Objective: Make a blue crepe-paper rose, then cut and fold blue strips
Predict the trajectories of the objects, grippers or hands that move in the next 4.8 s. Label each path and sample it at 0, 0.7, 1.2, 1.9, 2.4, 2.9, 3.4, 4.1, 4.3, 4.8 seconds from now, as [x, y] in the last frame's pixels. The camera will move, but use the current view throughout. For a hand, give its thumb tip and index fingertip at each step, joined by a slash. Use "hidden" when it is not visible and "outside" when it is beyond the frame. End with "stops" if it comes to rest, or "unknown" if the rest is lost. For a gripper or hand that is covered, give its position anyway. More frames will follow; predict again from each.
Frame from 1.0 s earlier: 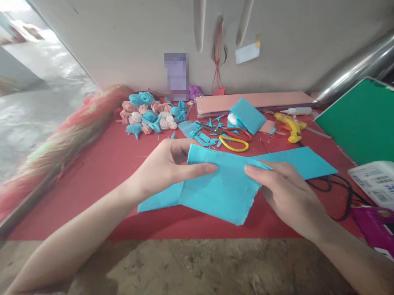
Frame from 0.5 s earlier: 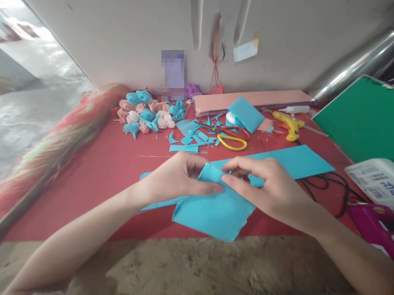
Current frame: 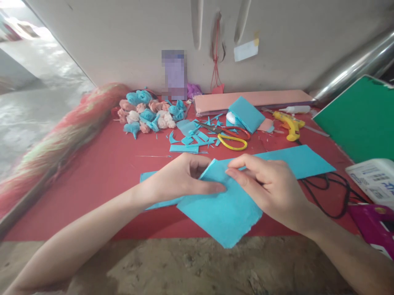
folded blue crepe-paper sheet: [223, 203] [245, 148] [243, 145] [244, 143] [244, 141] [234, 151] [225, 240] [218, 212] [230, 220] [238, 223]
left hand: [226, 190]/[223, 188] [216, 157]/[203, 144] [211, 150]/[194, 151] [207, 148]/[204, 141] [207, 144]/[201, 125] [198, 142]/[193, 132] [217, 204]/[211, 182] [213, 186]/[202, 170] [213, 177]/[210, 177] [219, 181]/[221, 196]
right hand: [227, 171]/[229, 182] [279, 120]/[274, 134] [284, 121]/[279, 135] [284, 120]/[280, 133] [289, 119]/[282, 133] [271, 119]/[266, 118] [204, 197]/[219, 206] [211, 170]/[213, 181] [213, 161]/[223, 177] [216, 162]/[228, 180]

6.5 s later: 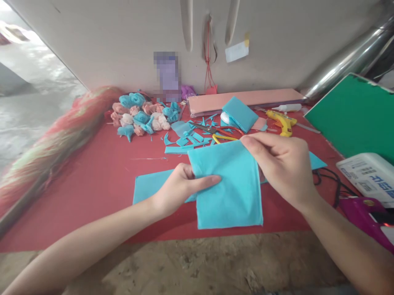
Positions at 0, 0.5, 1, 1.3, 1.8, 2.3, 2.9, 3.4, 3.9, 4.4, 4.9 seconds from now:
folded blue crepe-paper sheet: [228, 185] [213, 168] [219, 157] [220, 177] [223, 191] [223, 193] [220, 206] [225, 221] [214, 197] [230, 172] [217, 197]
left hand: [223, 180]/[221, 178] [207, 162]/[206, 160] [199, 159]/[199, 163] [200, 157]/[201, 166] [197, 170]/[201, 179] [190, 175]/[200, 193] [188, 185]/[194, 211] [213, 191]/[206, 212] [198, 175]/[193, 199] [202, 169]/[214, 182] [215, 180]/[220, 195]
right hand: [242, 136]/[246, 164] [222, 162]/[211, 157] [231, 150]/[224, 150] [238, 153]/[235, 162] [244, 162]/[243, 180] [247, 164]/[248, 189] [246, 175]/[255, 207] [214, 184]/[215, 215] [231, 158]/[227, 173] [232, 141]/[234, 152] [215, 163]/[217, 174]

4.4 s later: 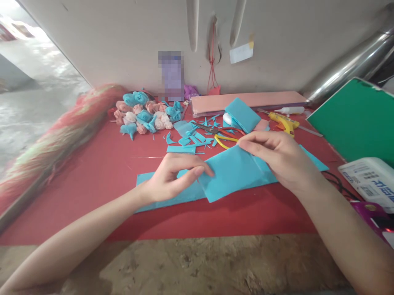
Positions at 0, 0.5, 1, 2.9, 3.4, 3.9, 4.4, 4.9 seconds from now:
folded blue crepe-paper sheet: [233, 172] [219, 196] [222, 199] [196, 130] stops
long blue crepe-paper strip: [197, 190] [197, 190] [197, 190] [229, 175] [229, 172] [173, 206] [166, 187] [167, 187]
left hand: [206, 169]/[216, 182] [218, 180]/[222, 195] [212, 164]/[213, 173] [195, 193]/[200, 182] [161, 184]/[169, 181] unknown
right hand: [237, 141]/[238, 153] [218, 163]/[220, 174] [220, 163]/[221, 173] [291, 178]/[258, 163] [295, 162]/[276, 161] [236, 181]/[231, 185] [224, 174]/[220, 177] [224, 141]/[225, 133]

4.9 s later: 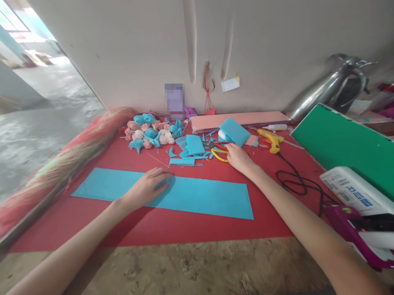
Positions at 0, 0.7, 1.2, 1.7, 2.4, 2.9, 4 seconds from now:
long blue crepe-paper strip: [169, 195] [161, 198] [158, 198] [143, 202] [156, 200] [156, 198] [154, 196]
scissors with yellow and red handles: [219, 150] [242, 147] [266, 163] [266, 184] [268, 196] [261, 197] [258, 200]
left hand: [169, 181]/[174, 177] [170, 184]/[178, 181] [195, 192]/[199, 183] [189, 187]/[198, 176] [224, 184]/[224, 185] [227, 175]/[224, 178] [221, 191]/[233, 188]
right hand: [220, 153]/[220, 146] [239, 152]/[238, 151] [265, 172]/[257, 154] [278, 186]/[260, 178] [280, 196]/[257, 183] [269, 194]/[247, 185] [269, 195]/[247, 190]

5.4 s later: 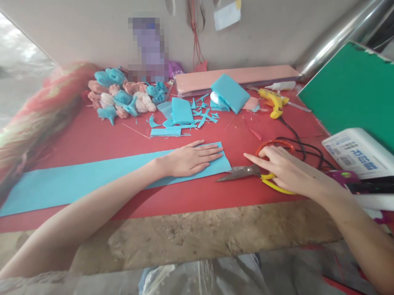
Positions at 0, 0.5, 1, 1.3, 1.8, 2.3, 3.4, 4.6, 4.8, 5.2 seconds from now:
long blue crepe-paper strip: [120, 174] [120, 174] [120, 174] [120, 174] [120, 174] [120, 174] [120, 174] [120, 174] [120, 174] [130, 176]
scissors with yellow and red handles: [256, 170] [247, 171] [245, 172] [246, 171] [244, 171] [248, 173] [236, 176] [224, 177] [225, 179] [233, 179]
left hand: [208, 165]/[223, 157] [209, 168]/[224, 156] [213, 148]/[219, 139] [193, 132]/[209, 131] [203, 156]/[216, 153] [203, 157]/[216, 153] [203, 157]/[215, 154] [203, 157]/[215, 155] [203, 157]/[216, 155] [184, 161]/[198, 161]
right hand: [269, 167]/[245, 156] [256, 167]/[237, 158] [255, 169]/[235, 159] [254, 170]/[235, 159] [258, 166]/[235, 158] [259, 168]/[244, 165] [252, 169]/[235, 168] [235, 168]/[226, 169] [236, 169]/[227, 172] [248, 171]/[233, 172]

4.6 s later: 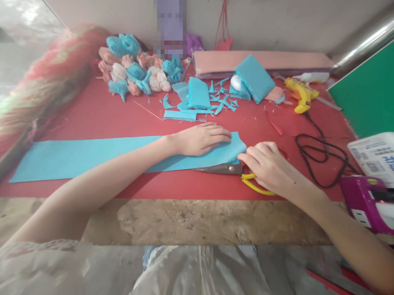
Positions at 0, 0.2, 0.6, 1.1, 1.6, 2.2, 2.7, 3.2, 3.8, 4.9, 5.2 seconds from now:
long blue crepe-paper strip: [129, 153] [129, 153] [141, 156] [153, 152] [153, 153] [153, 153] [153, 153] [153, 153] [153, 153] [180, 152] [180, 152]
scissors with yellow and red handles: [239, 169] [239, 171] [246, 171] [269, 169] [258, 169] [248, 165] [251, 168] [242, 168] [235, 167] [269, 171] [256, 169]
left hand: [218, 145]/[230, 144] [218, 145]/[231, 146] [199, 147]/[213, 149] [196, 153]/[210, 150] [197, 153]/[210, 150] [196, 153]/[210, 150] [197, 153]/[210, 150] [197, 152]/[211, 150] [197, 153]/[211, 150] [194, 155]/[208, 154] [194, 155]/[207, 154]
right hand: [252, 161]/[241, 160] [253, 162]/[242, 164] [264, 166]/[247, 164] [281, 166]/[262, 155] [274, 166]/[255, 155] [261, 160]/[242, 151] [265, 167]/[249, 159] [253, 166]/[240, 155] [250, 162]/[236, 160] [276, 174]/[264, 160] [265, 168]/[253, 156]

